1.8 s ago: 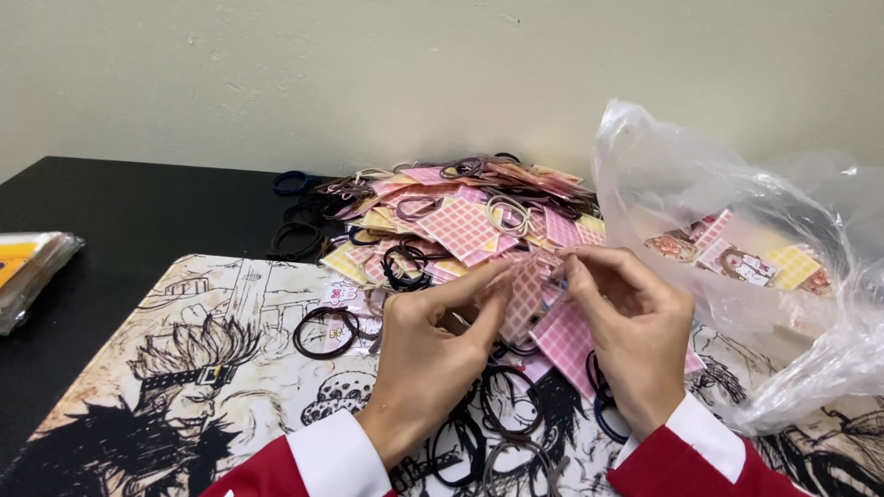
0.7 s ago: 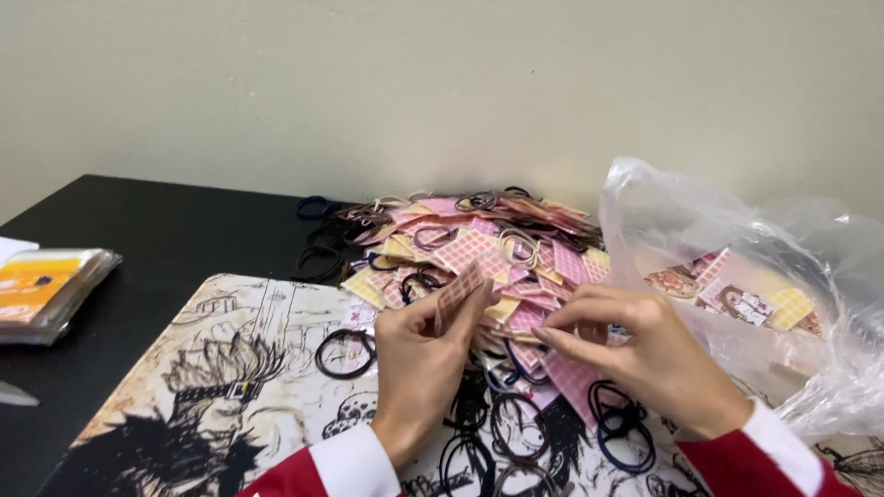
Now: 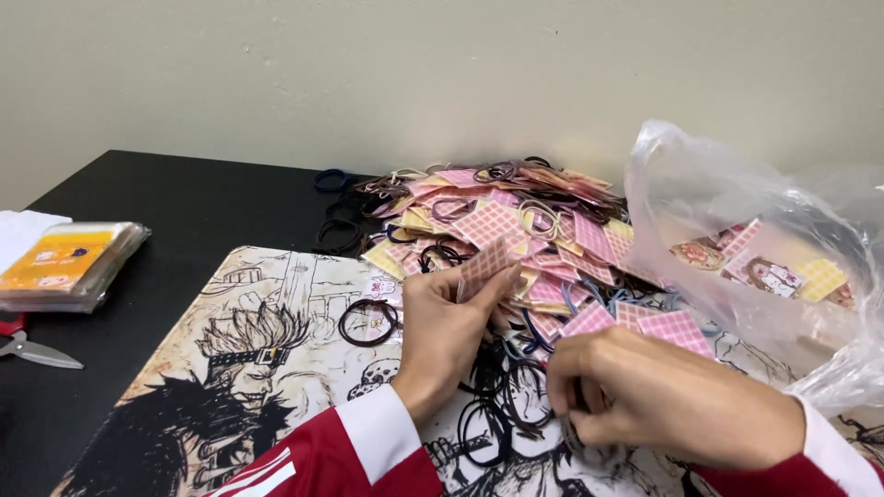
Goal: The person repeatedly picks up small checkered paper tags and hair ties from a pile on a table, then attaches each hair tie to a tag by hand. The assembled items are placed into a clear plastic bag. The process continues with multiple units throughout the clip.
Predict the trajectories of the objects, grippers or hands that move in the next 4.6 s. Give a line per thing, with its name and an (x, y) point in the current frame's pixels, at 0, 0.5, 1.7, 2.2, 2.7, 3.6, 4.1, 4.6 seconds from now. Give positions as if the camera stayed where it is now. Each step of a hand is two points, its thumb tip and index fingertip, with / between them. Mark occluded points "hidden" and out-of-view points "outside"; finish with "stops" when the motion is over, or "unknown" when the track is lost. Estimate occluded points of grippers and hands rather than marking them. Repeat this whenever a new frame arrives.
peach checkered packet: (488, 262) (498, 276) (494, 291) (506, 286) stops
light brown hair ties: (594, 445) (555, 298) (555, 284) (573, 287) (579, 274) (572, 281) (568, 285) (566, 293)
left hand: (509, 280)/(514, 280) (521, 295)/(521, 294) (529, 285)/(535, 267) (532, 298)/(535, 268) (545, 299)/(543, 275) (550, 305)/(545, 278) (543, 302)/(538, 272) (539, 307)/(540, 278)
right hand: (595, 427)/(573, 429) (565, 288)/(557, 265) (531, 317)/(524, 284) (542, 295)/(553, 263) (554, 286)/(561, 270) (553, 285)/(563, 260) (554, 283)/(562, 258) (547, 297)/(551, 270)

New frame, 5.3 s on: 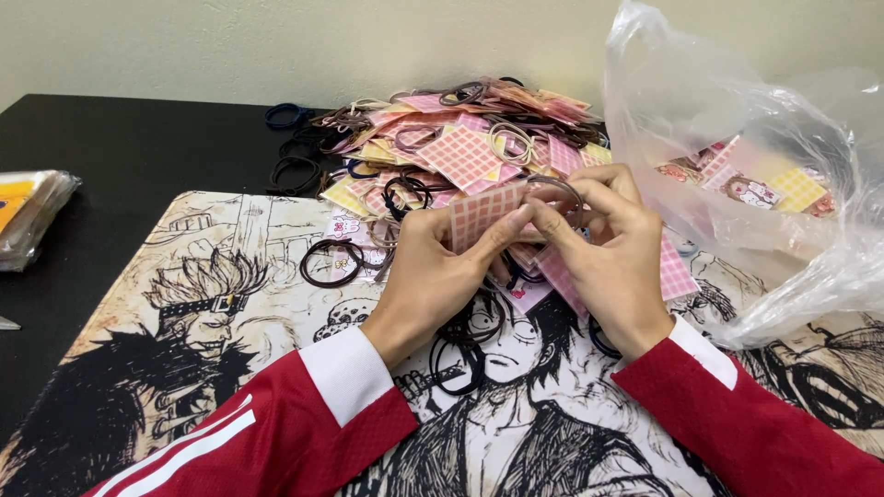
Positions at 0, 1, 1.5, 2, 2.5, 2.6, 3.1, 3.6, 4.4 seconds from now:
peach checkered packet: (488, 215) (483, 217) (490, 219) (472, 223) (504, 215) (508, 216) (509, 214) (510, 220) (511, 211)
light brown hair ties: (551, 203) (551, 195) (551, 206) (532, 218) (548, 212) (549, 212) hidden hidden hidden
left hand: (524, 221)/(531, 204) (521, 227)/(519, 193) (521, 233)/(519, 183) (516, 229)/(525, 206) (523, 225)/(524, 193) (510, 208)/(518, 191) (510, 210)/(514, 193) (511, 221)/(510, 195) (506, 216)/(505, 184)
right hand: (532, 207)/(536, 180) (534, 201)/(543, 194) (528, 215)/(532, 199) (519, 223)/(524, 202) (535, 203)/(540, 183) (538, 203)/(540, 184) (538, 210)/(541, 188) (527, 221)/(524, 190) (517, 225)/(505, 199)

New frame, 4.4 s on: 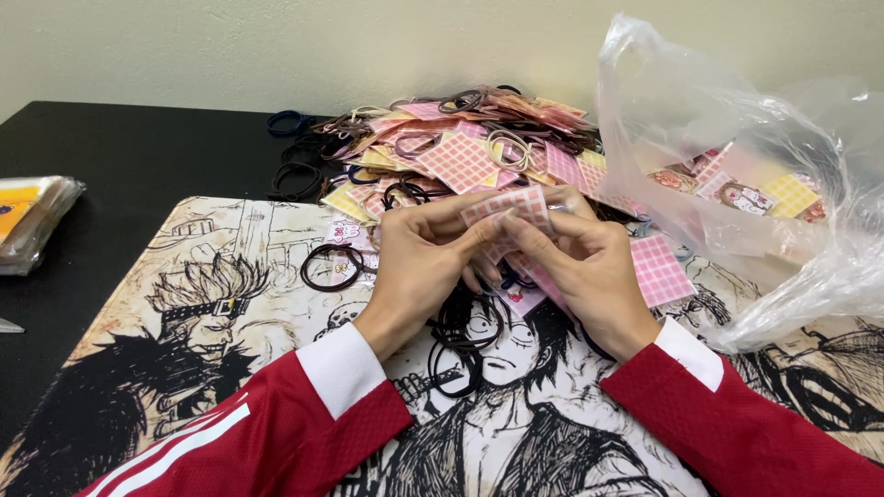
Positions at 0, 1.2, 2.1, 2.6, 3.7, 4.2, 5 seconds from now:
peach checkered packet: (507, 218) (514, 218) (507, 236) (509, 224) (507, 228) (505, 230) (487, 243)
left hand: (503, 223)/(502, 192) (507, 217)/(502, 202) (516, 231)/(524, 218) (510, 219)/(512, 198) (522, 229)/(528, 208) (505, 221)/(520, 210) (507, 217)/(503, 211)
right hand: (513, 232)/(502, 206) (490, 243)/(487, 244) (535, 225)/(533, 188) (564, 184)/(530, 206) (544, 213)/(538, 204) (541, 222)/(537, 205) (513, 219)/(509, 220)

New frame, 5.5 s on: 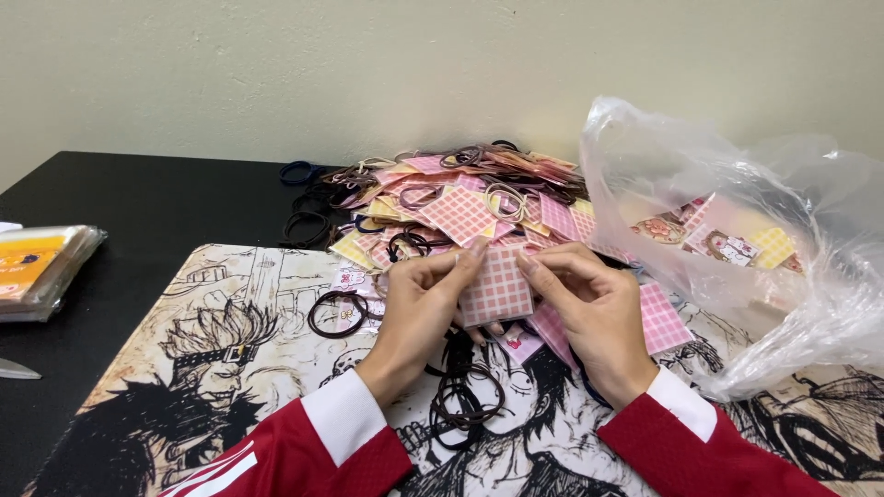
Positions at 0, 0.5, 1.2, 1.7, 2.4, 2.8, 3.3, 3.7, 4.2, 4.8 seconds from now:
peach checkered packet: (493, 284) (535, 234) (671, 239) stops
pink checkered packet: (659, 320) (659, 320) (659, 320) (587, 301) (494, 277) (489, 260) (504, 257) (508, 264) (526, 266) (485, 277)
left hand: (486, 248)/(502, 252) (451, 230)/(497, 259) (455, 225)/(506, 264) (457, 224)/(508, 263) (494, 257)/(512, 291) (489, 252)/(500, 271) (504, 285)/(507, 254) (511, 296)/(519, 268) (517, 304)/(527, 282) (520, 285)/(508, 229)
right hand: (518, 264)/(516, 264) (590, 219)/(576, 213) (726, 195)/(727, 176) (616, 322)/(654, 344) (516, 298)/(501, 259) (546, 277)/(529, 225) (521, 281)/(516, 248) (529, 276)/(528, 253) (539, 272)/(542, 244) (539, 265)/(537, 241)

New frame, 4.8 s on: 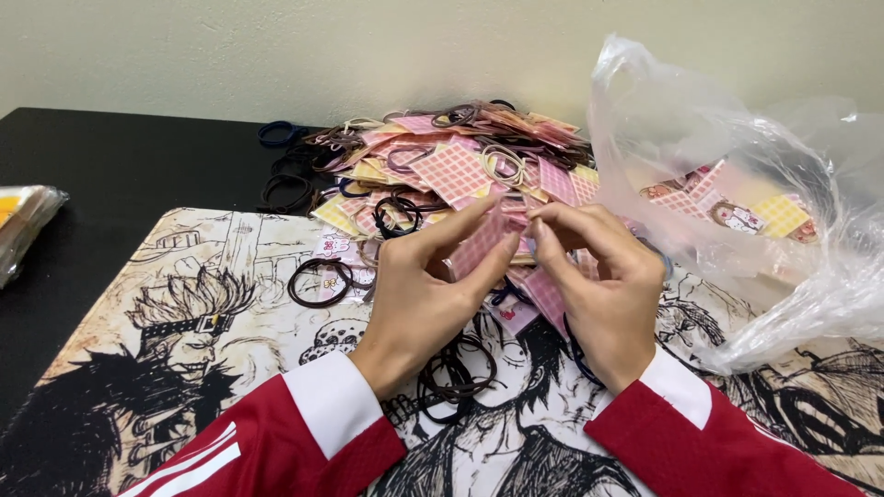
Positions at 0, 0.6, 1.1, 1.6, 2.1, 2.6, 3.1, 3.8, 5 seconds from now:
pink checkered packet: (478, 243) (411, 219) (414, 224) (430, 227) (451, 238) (449, 237) (469, 248) (474, 254) (469, 222)
dark brown hair ties: (463, 366) (463, 366) (461, 381) (485, 282) (543, 235) (550, 239) (545, 243) (537, 250) (519, 228)
left hand: (515, 252)/(504, 191) (450, 201)/(455, 188) (448, 204)/(447, 181) (470, 221)/(468, 195) (491, 238)/(494, 215) (491, 238)/(492, 220) (504, 253)/(509, 234) (513, 264)/(516, 238) (496, 237)/(502, 237)
right hand: (536, 231)/(535, 205) (442, 370)/(438, 313) (438, 390)/(453, 350) (509, 253)/(503, 263) (549, 205)/(546, 216) (515, 242)/(519, 223) (520, 238)/(527, 229) (513, 248)/(515, 227) (510, 243)/(502, 225)

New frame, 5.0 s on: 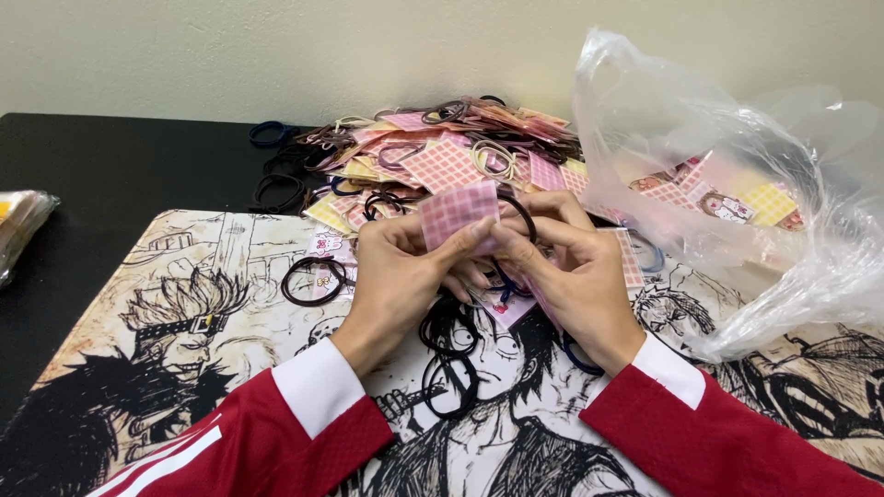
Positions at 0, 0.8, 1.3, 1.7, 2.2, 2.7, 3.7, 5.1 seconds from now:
pink checkered packet: (460, 218) (478, 209) (492, 220) (491, 220) (510, 224) (505, 220) (497, 216) (491, 261)
dark brown hair ties: (508, 222) (523, 221) (524, 231) (525, 237) hidden hidden hidden hidden
left hand: (486, 232)/(492, 231) (475, 215)/(479, 209) (487, 227)/(489, 238) (487, 227)/(495, 219) (489, 226)/(509, 223) (479, 218)/(478, 205) (480, 222)/(479, 206) (513, 255)/(514, 265)
right hand: (500, 237)/(492, 220) (503, 238)/(497, 224) (489, 253)/(478, 232) (493, 248)/(482, 227) (498, 247)/(490, 221) (485, 245)/(475, 228) (506, 227)/(507, 202) (506, 218)/(506, 212)

